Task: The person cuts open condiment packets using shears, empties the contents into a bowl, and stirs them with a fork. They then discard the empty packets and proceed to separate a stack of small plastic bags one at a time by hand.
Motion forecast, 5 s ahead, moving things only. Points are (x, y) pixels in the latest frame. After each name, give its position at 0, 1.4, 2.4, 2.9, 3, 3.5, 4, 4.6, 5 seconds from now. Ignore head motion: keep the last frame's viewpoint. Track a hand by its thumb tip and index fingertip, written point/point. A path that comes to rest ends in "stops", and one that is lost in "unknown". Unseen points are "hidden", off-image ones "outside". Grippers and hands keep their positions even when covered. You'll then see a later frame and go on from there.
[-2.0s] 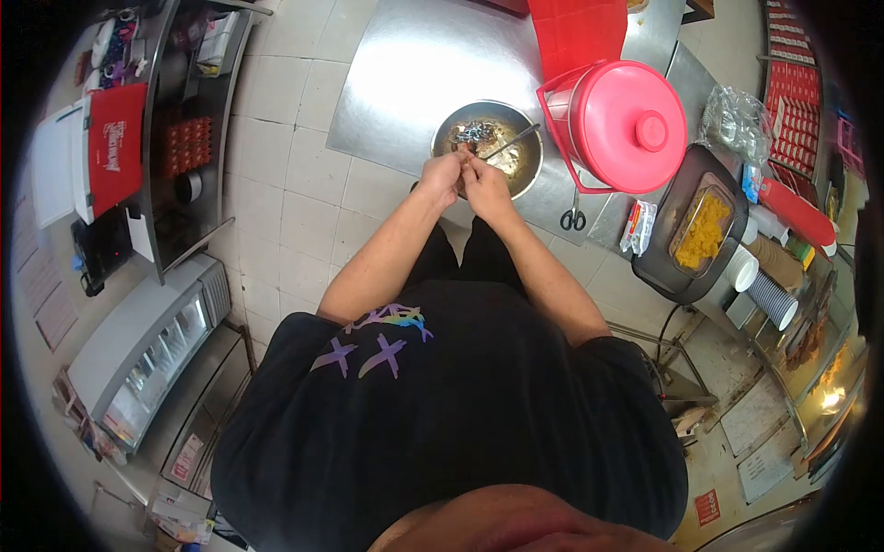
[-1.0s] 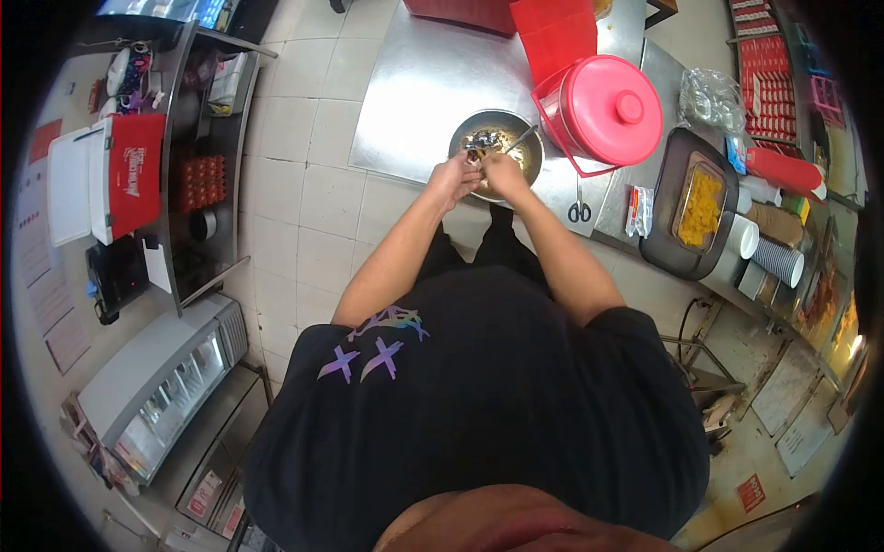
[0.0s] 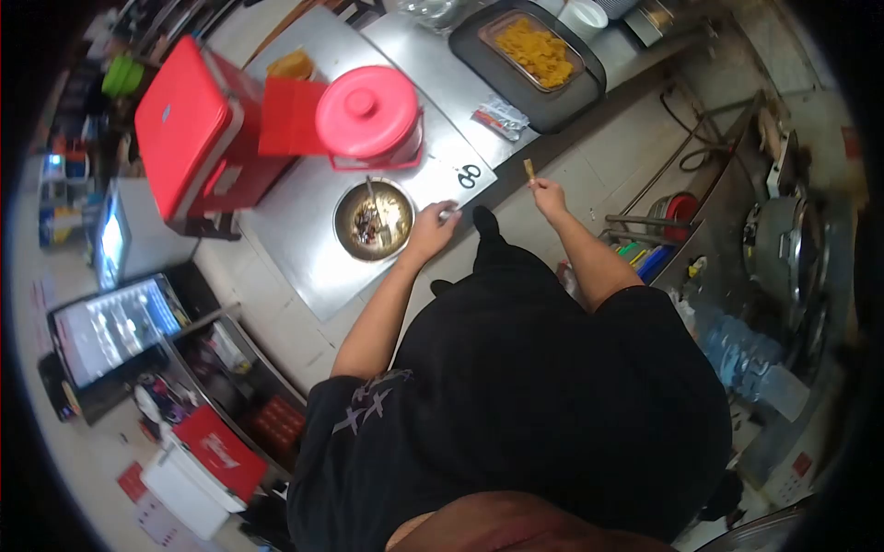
white and red food wrapper: (500, 119) (463, 185) hidden hidden hidden (447, 540) (489, 501) (521, 444) (521, 444)
left hand: (459, 215)/(454, 207) (452, 191)/(458, 155) (390, 417)/(394, 393) (417, 452)/(423, 441) (405, 435)/(410, 426) (261, 450)/(264, 442) (397, 462)/(395, 453) (398, 483)/(395, 478) (448, 477)/(442, 469)
right hand: (530, 181)/(530, 186) (464, 195)/(468, 189) (440, 408)/(437, 399) (443, 512)/(446, 513) (426, 524)/(427, 528) (441, 542)/(444, 540) (483, 509)/(488, 509) (547, 478)/(548, 472) (573, 450)/(586, 440)

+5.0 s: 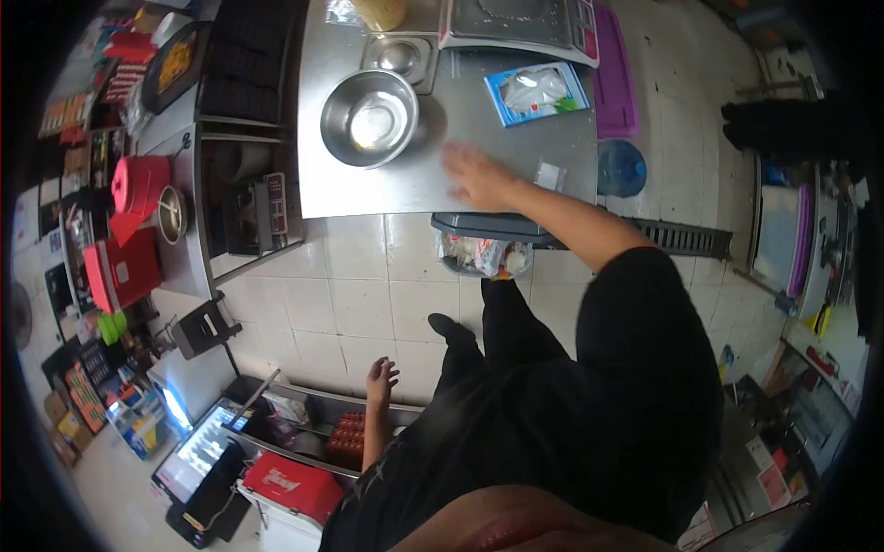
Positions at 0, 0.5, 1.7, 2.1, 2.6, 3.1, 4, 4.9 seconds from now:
small clear bag with white label: (550, 177) (547, 178) (529, 156) hidden hidden hidden hidden (452, 276)
blue packet of disposable gloves: (536, 94) (536, 94) (536, 94) (548, 91) (572, 105) stops
left hand: (388, 362)/(388, 358) (469, 248)/(466, 237) (532, 254)/(533, 215) (436, 325)/(428, 316) (418, 375)/(419, 374) (418, 387)/(420, 387) (414, 372)/(416, 371) (402, 352)/(403, 348)
right hand: (454, 182)/(453, 151) (561, 178)/(567, 153) (552, 161)/(543, 144) (512, 90)/(500, 81) (495, 93)/(489, 82) (489, 65)/(478, 51) (460, 109)/(443, 97) (451, 276)/(442, 273)

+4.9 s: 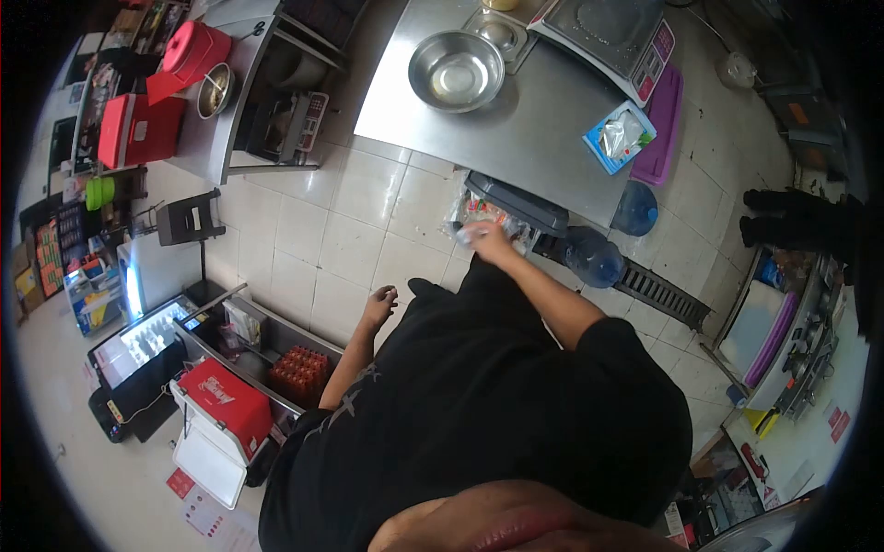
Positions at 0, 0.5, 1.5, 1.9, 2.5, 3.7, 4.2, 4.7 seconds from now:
small clear bag with white label: (467, 236) (478, 199) (62, 408) (58, 297) (71, 192) (106, 146) (105, 150) hidden
left hand: (395, 290)/(394, 288) (374, 305)/(375, 306) (214, 420)/(220, 411) (352, 380)/(359, 376) (287, 365)/(293, 364) (209, 280)/(216, 283) (151, 240)/(155, 241) (169, 238)/(171, 236)
right hand: (470, 233)/(462, 227) (497, 205)/(495, 177) (64, 413)/(60, 403) (53, 306)/(53, 298) (72, 188)/(73, 179) (107, 145)/(106, 141) (103, 145)/(103, 143) (246, 333)/(257, 341)

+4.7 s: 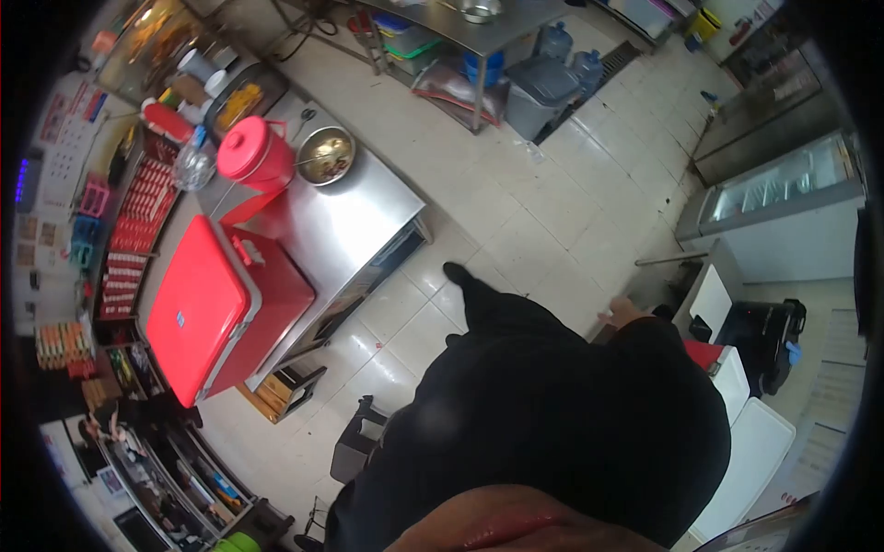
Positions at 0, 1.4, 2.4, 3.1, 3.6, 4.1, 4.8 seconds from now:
left hand: (399, 404)/(397, 405) (466, 130)/(466, 138) (608, 158)/(611, 170) (598, 231)/(594, 232) (587, 222)/(582, 228) (506, 187)/(507, 196) (357, 89)/(359, 95)
right hand: (593, 313)/(606, 302) (636, 156)/(638, 158) (563, 73)/(564, 79) (599, 98)/(598, 101) (575, 89)/(575, 95) (498, 75)/(496, 77) (425, 16)/(428, 20)

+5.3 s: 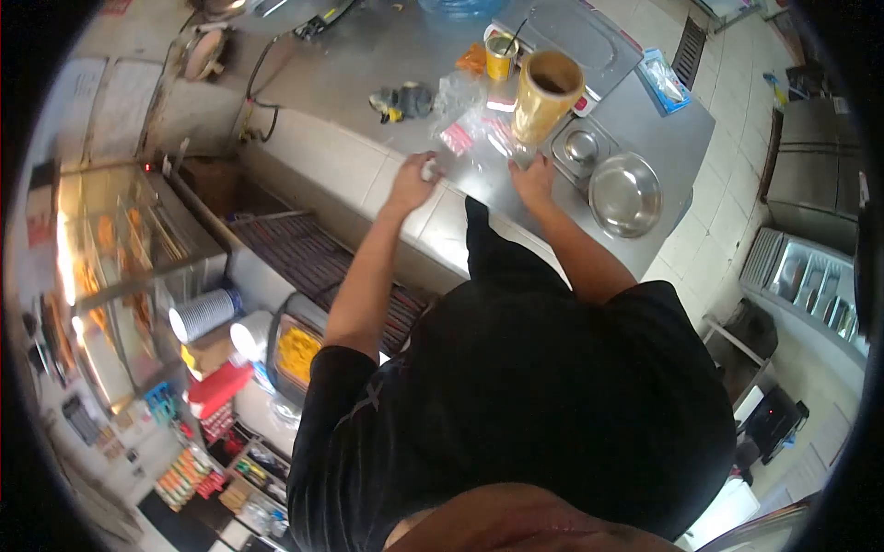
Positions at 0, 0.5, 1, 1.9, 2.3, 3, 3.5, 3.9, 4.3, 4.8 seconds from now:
yellow roll of cling film: (544, 98) (544, 98) (544, 98) (553, 102) (579, 78) (664, 104) stops
stack of small red-striped zip bags: (472, 138) (487, 138) (494, 126) (489, 135) (490, 137) (494, 134) (494, 134) (495, 136) (495, 136) (498, 129)
left hand: (442, 173)/(434, 156) (481, 146)/(464, 126) (492, 139)/(474, 132) (483, 136)/(471, 128) (481, 136)/(473, 126) (478, 138)/(470, 127) (481, 129)/(472, 127) (482, 132)/(475, 129) (489, 130)/(481, 126) (490, 124)/(483, 124)
right hand: (512, 161)/(539, 149) (503, 152)/(510, 159) (501, 149)/(500, 157) (519, 110)/(576, 118) (535, 81)/(584, 71) (641, 94)/(685, 114) (519, 146)/(528, 155) (507, 139)/(506, 154) (501, 137)/(517, 146) (493, 131)/(507, 135)

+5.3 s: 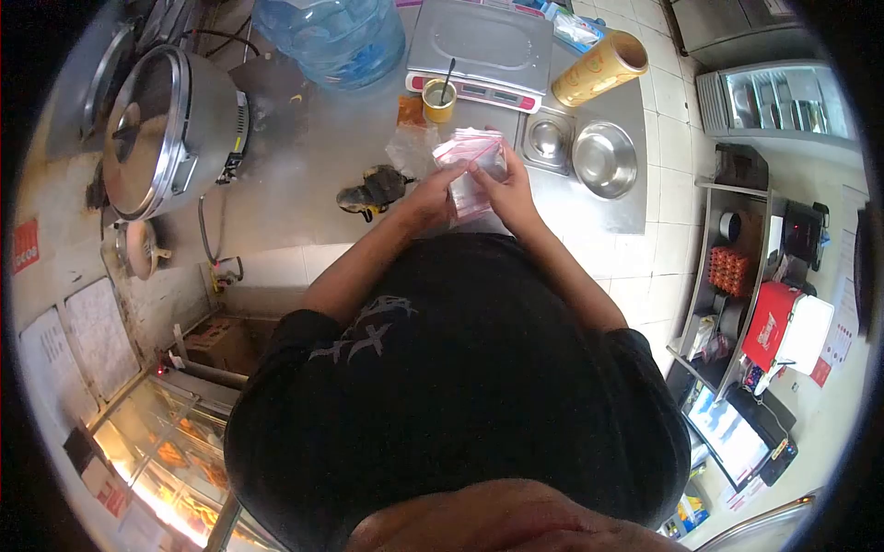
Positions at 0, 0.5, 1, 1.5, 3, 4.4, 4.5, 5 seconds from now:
stack of small red-striped zip bags: (468, 170) (453, 182) (470, 186) (502, 182) (576, 165) (614, 153) (597, 163) (561, 172)
left hand: (463, 160)/(479, 159) (439, 158)/(465, 155) (452, 165)/(473, 165) (497, 181)/(496, 157) (512, 104)/(530, 112) (536, 181)/(527, 182) (522, 180)/(514, 181) (562, 165)/(567, 166)
right hand: (471, 165)/(478, 141) (481, 166)/(480, 153) (505, 180)/(507, 164) (513, 184)/(515, 170) (588, 166)/(583, 153) (624, 154)/(617, 142) (604, 160)/(596, 148) (569, 170)/(560, 159)

